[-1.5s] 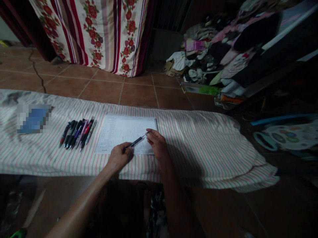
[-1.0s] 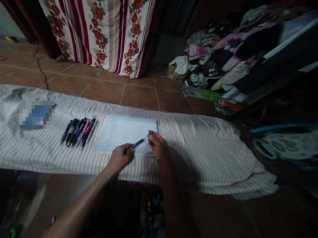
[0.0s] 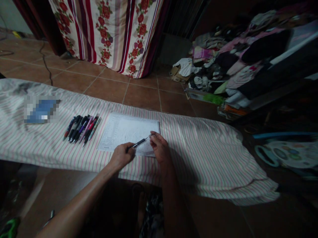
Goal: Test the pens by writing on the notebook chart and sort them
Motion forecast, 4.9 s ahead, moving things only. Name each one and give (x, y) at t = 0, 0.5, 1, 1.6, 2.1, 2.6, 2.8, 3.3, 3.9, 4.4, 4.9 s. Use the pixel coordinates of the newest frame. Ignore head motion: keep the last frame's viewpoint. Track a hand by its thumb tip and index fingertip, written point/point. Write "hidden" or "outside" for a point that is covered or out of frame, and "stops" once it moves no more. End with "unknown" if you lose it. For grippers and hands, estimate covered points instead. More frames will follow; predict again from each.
right hand: (152, 136)/(152, 132) (151, 136)/(151, 132) (150, 137)/(149, 133) (148, 138)/(149, 133) (148, 138)/(148, 136) (148, 142)/(148, 138) (148, 143)/(148, 139) (147, 145)/(146, 143) (146, 145)/(146, 150) (147, 141)/(145, 148) (148, 142)/(146, 138)

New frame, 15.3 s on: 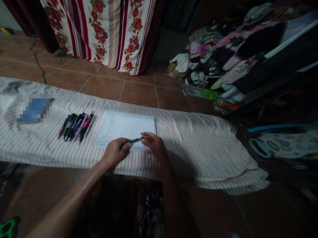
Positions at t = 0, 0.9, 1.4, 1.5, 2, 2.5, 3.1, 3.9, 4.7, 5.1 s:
right hand: (142, 140)/(141, 136) (143, 140)/(141, 138) (142, 141)/(141, 140) (142, 141)/(141, 141) (141, 141)/(141, 142) (141, 140)/(140, 143) (142, 136)/(142, 146) (141, 138)/(139, 137) (141, 137)/(139, 136) (140, 137)/(140, 141)

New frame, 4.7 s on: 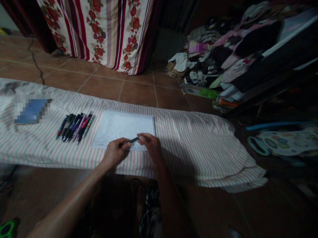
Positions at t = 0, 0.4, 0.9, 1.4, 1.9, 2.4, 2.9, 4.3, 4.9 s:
black pen: (131, 141) (131, 141) (130, 141) (130, 140) (131, 140) (131, 140) (131, 140) (129, 138) (126, 136)
right hand: (140, 136)/(137, 135) (139, 136)/(139, 140) (139, 137)/(137, 135) (139, 137)/(137, 135) (139, 137)/(137, 135) (139, 137)/(137, 134) (139, 136)/(137, 134) (138, 136)/(138, 129) (136, 137)/(136, 129)

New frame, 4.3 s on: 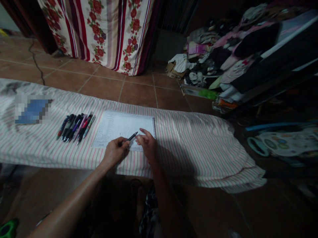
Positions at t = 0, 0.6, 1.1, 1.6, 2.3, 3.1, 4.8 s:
black pen: (130, 139) (126, 137) (122, 139) (126, 137) (155, 136) (160, 119) (129, 116)
left hand: (130, 143)/(130, 144) (129, 139)/(129, 141) (124, 135)/(126, 136) (122, 136)/(127, 136) (128, 142)/(131, 135) (131, 143)/(133, 135) (132, 143)/(132, 134)
right hand: (138, 136)/(139, 130) (137, 138)/(136, 129) (125, 146)/(119, 135) (125, 142)/(123, 133) (153, 130)/(152, 129) (154, 113)/(154, 115) (121, 114)/(123, 116)

